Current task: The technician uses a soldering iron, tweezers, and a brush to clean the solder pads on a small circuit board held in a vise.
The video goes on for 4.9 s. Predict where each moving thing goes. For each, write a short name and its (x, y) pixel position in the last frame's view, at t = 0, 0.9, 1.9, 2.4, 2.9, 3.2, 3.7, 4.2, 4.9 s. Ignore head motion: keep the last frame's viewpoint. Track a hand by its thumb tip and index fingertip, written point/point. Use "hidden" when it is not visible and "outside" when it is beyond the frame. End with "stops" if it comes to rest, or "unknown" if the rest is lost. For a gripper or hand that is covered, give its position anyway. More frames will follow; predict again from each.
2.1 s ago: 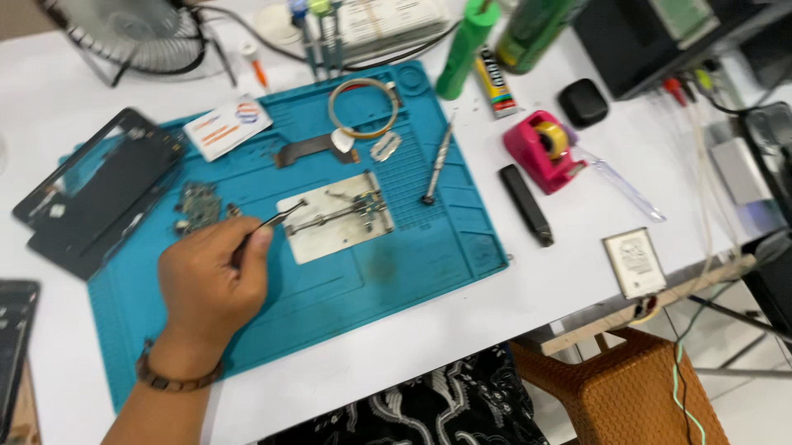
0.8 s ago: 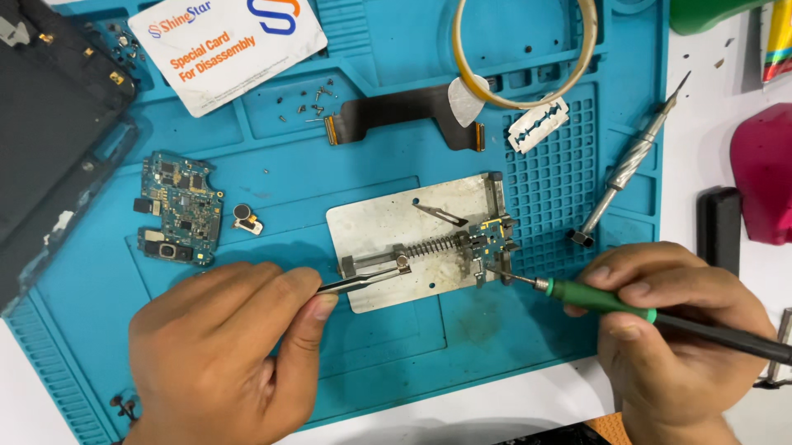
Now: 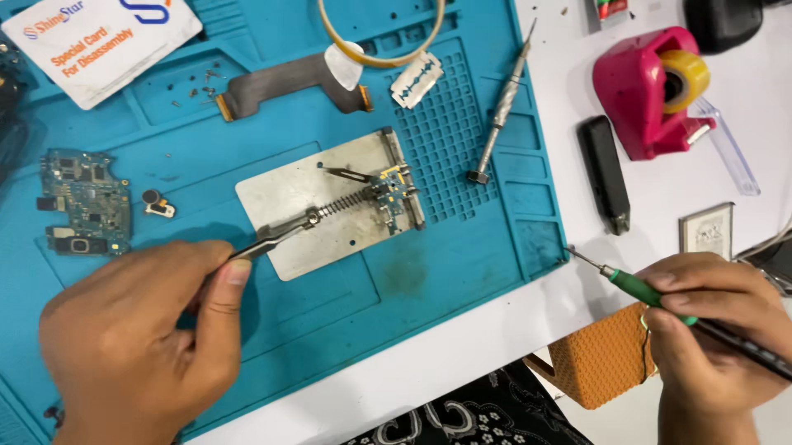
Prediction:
soldering iron with green grip: (674, 309) (684, 342) (696, 305) (596, 306) (511, 270) (499, 266) stops
left hand: (238, 266)/(236, 272) (232, 271)/(230, 276) (231, 271)/(231, 274) (227, 270)/(236, 296) (232, 252)/(236, 264) (233, 242)/(236, 267) (229, 237)/(232, 265) stops
right hand: (652, 315)/(672, 308) (636, 328)/(653, 328) (682, 299)/(688, 295) (560, 306)/(580, 290) (473, 272)/(492, 261) (473, 280)/(487, 264) stops

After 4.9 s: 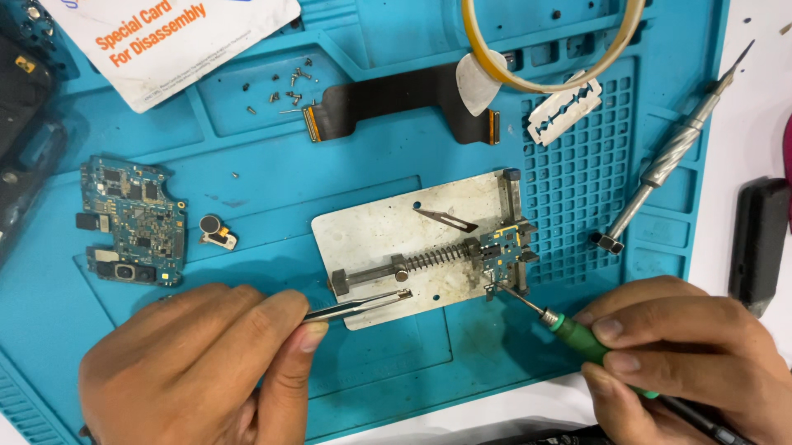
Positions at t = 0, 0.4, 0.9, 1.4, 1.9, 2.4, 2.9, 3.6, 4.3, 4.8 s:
right hand: (592, 381)/(622, 370) (593, 378)/(623, 366) (593, 375)/(623, 363) (592, 374)/(626, 361) (590, 372)/(627, 360) (599, 376)/(634, 364) (598, 374)/(636, 366) (600, 373)/(635, 361) stops

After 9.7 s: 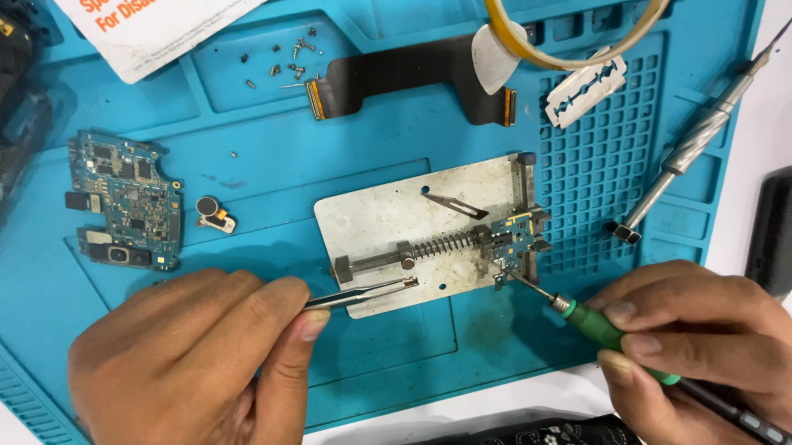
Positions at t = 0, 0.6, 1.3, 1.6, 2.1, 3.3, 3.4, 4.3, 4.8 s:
metal tweezers: (343, 298) (343, 297) (347, 289) (332, 282) (336, 297) stops
soldering iron with green grip: (647, 360) (656, 357) outside outside outside (701, 387) (699, 385) (687, 375) (686, 374)
left hand: (319, 301)/(309, 315) (318, 302)/(311, 313) (321, 310)/(314, 312) (312, 307)/(301, 309) (310, 332)/(311, 326) (306, 331)/(309, 332) (305, 329)/(307, 332) (305, 320)/(306, 332) (305, 321)/(305, 334)
right hand: (612, 366)/(649, 356) (619, 362)/(660, 350) outside outside outside (612, 359)/(636, 354) (611, 359)/(636, 353) (610, 347)/(636, 337) (610, 344)/(638, 337)

